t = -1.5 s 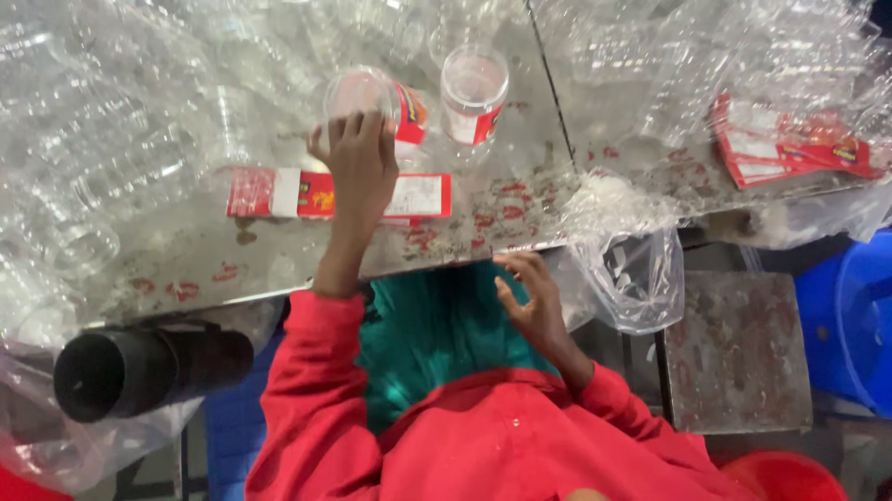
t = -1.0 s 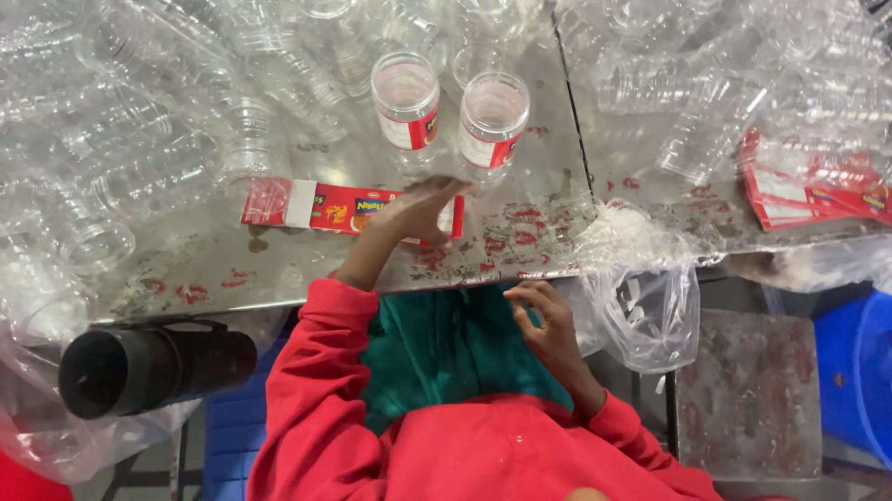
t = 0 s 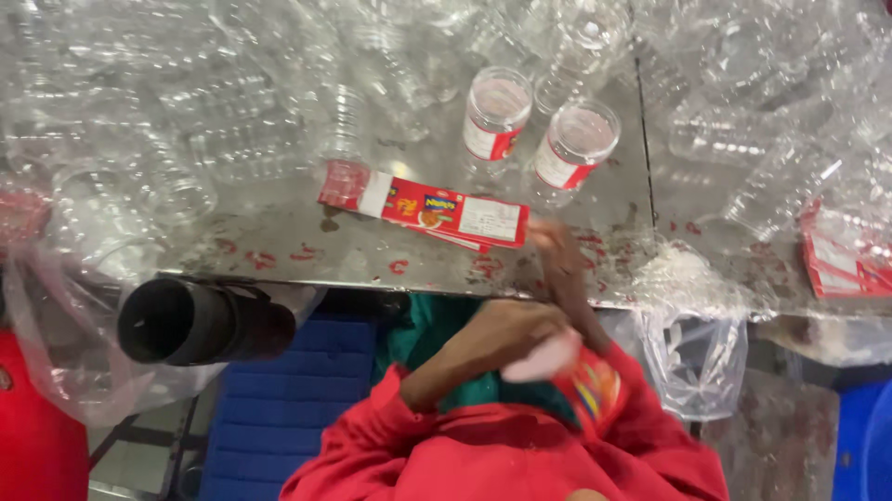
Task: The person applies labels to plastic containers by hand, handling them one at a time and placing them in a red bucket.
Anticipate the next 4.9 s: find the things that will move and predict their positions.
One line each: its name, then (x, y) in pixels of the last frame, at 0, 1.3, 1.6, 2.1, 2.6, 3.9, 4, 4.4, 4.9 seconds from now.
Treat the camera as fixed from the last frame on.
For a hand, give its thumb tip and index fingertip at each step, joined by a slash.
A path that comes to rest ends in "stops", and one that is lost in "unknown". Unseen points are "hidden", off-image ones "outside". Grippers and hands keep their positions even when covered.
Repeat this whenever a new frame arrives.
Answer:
clear plastic jar: hidden hidden hidden hidden hidden (485, 360) (481, 363) (491, 363) (515, 325)
red Nibbles label: (578, 376) (406, 300) (500, 319) (507, 333) (508, 319) (607, 325) (583, 361) (507, 371) (486, 322)
left hand: (544, 336)/(553, 327) (344, 277)/(341, 261) (505, 325)/(505, 313) (505, 342)/(505, 333) (485, 316)/(490, 304) (477, 379)/(447, 321) (466, 362)/(447, 325) (462, 380)/(452, 374) (462, 341)/(457, 317)
right hand: (524, 250)/(521, 241) (483, 353)/(483, 342) (523, 330)/(520, 318) (513, 343)/(516, 329) (671, 318)/(684, 310) (639, 331)/(639, 331) (600, 352)/(597, 350) (526, 363)/(528, 353) (498, 350)/(533, 291)

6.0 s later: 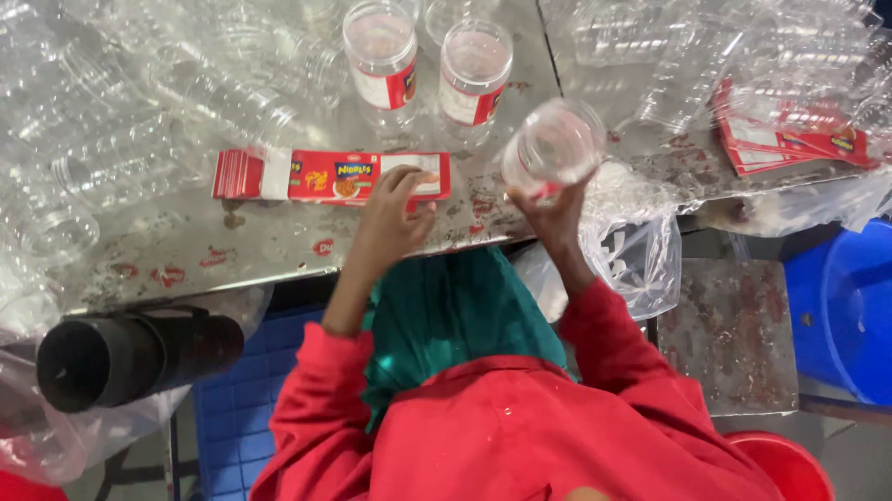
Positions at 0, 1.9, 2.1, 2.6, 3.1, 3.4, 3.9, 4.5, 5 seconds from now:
clear plastic jar: (552, 150) (512, 89) stops
red Nibbles label: (546, 167) (505, 113) stops
red Nibbles label: (343, 177) (506, 220) (508, 323) (56, 444) (414, 293) (426, 299) (436, 296) (434, 278) (353, 285)
red Nibbles label: hidden (424, 149) (445, 200) (382, 158) (377, 124) stops
left hand: (430, 207)/(425, 171) (494, 248)/(506, 225) (514, 300)/(521, 290) (216, 353)/(213, 349) (411, 264)/(408, 262) (429, 272)/(427, 271) (442, 286)/(439, 284) (423, 279)/(425, 274) (332, 280)/(293, 262)
right hand: (507, 189)/(568, 140) (437, 214)/(435, 199) (445, 223)/(445, 203) (391, 177)/(386, 152) (432, 223)/(427, 213) (445, 268)/(439, 260) (450, 279)/(446, 271) (506, 218)/(505, 214) (454, 294)/(451, 284)

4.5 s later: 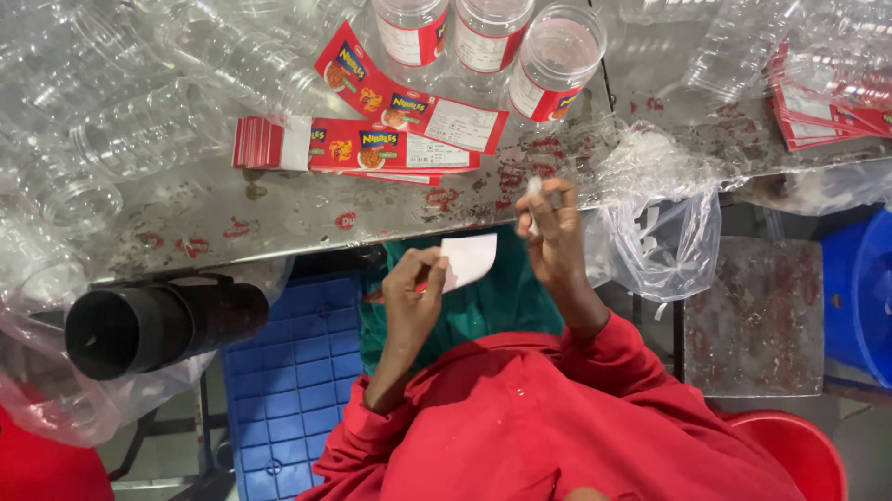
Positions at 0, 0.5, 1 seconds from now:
red Nibbles label: (457, 263) (376, 273) (466, 283)
left hand: (443, 260)/(445, 255) (352, 262)/(312, 244) (476, 272)/(475, 265)
right hand: (532, 197)/(531, 193) (474, 276)/(472, 266) (491, 266)/(488, 257)

